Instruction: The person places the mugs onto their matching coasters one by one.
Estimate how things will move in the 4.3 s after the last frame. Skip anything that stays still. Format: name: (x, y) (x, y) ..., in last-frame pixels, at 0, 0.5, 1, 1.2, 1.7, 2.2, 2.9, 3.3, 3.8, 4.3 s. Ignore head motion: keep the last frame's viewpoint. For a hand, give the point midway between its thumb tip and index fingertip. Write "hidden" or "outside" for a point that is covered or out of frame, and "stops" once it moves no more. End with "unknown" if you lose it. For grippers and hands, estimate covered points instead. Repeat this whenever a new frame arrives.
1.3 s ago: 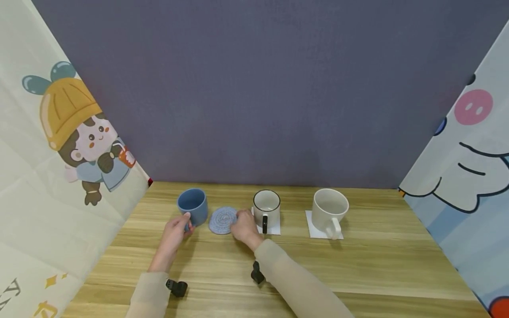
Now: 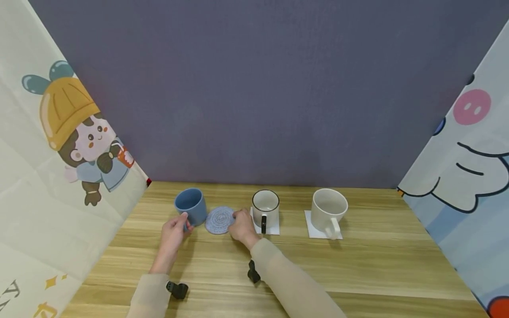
blue mug: (191, 207) (192, 205) (195, 203) (197, 203) (201, 203) (207, 205) (213, 207) stops
left hand: (188, 221) (189, 220) (191, 218) (193, 218) (198, 218) (203, 220) (210, 222) stops
right hand: (234, 224) (234, 224) (234, 224) (234, 223) (234, 224) (234, 224) (234, 224) (233, 224) (233, 232) (230, 237)

